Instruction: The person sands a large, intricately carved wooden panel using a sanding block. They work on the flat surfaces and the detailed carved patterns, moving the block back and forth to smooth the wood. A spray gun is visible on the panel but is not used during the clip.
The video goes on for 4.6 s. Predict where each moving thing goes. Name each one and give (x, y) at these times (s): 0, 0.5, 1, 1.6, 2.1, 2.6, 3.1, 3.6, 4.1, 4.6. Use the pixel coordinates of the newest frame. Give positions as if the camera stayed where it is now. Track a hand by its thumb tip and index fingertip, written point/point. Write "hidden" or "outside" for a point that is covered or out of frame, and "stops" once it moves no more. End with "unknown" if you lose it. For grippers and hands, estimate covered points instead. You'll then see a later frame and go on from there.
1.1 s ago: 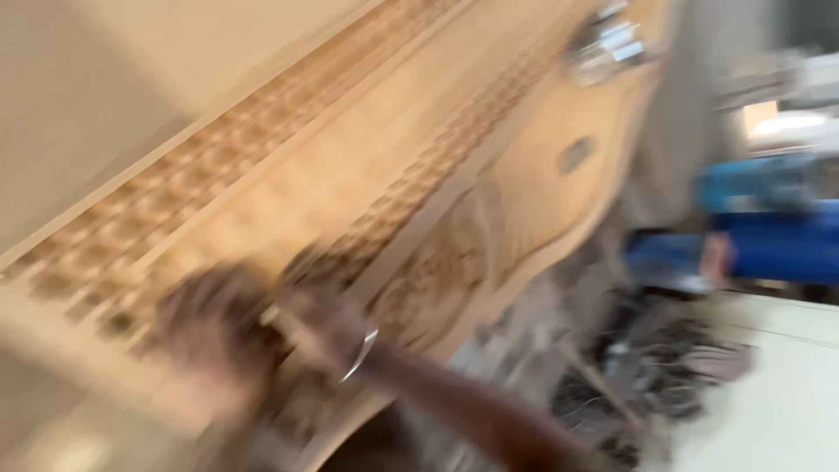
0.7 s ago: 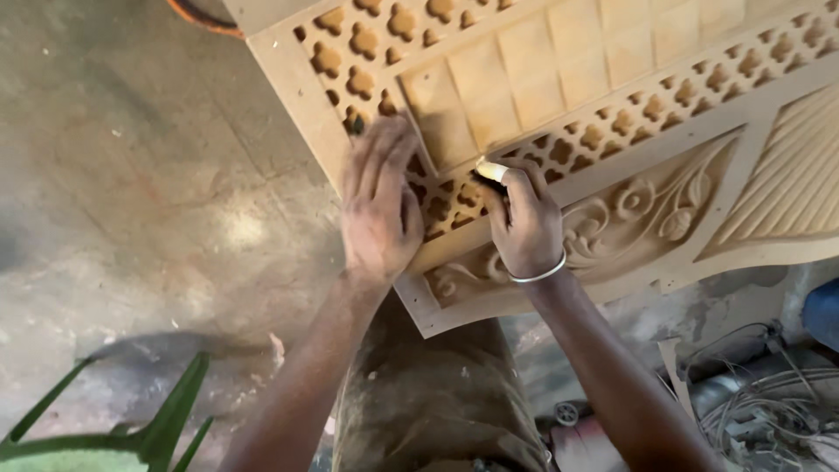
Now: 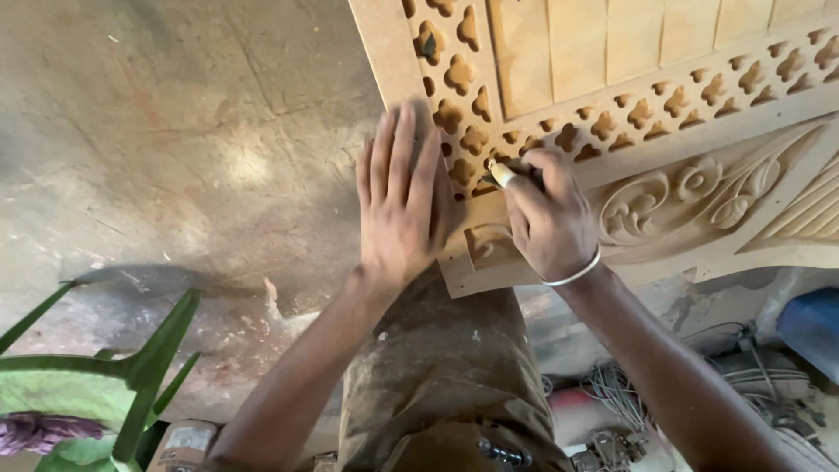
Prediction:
small cream-colored sanding block: (502, 173) (504, 162) (547, 168) (531, 171) (501, 190) (496, 184) (483, 183) (471, 176) (513, 116) (507, 120)
left hand: (440, 182)/(440, 129) (443, 129)/(441, 65) (445, 134)/(444, 68) (443, 130)/(444, 68) (412, 131)/(401, 74) (396, 116)/(354, 79) (395, 120)/(360, 79) (394, 117)/(366, 75) stops
right hand: (518, 191)/(512, 176) (517, 174)/(521, 163) (543, 180)/(538, 173) (543, 172)/(537, 173) (512, 188)/(512, 179) (497, 191)/(503, 187) (472, 176)/(477, 168) (476, 175)/(488, 170) (507, 141)/(517, 134) (498, 148)/(503, 139)

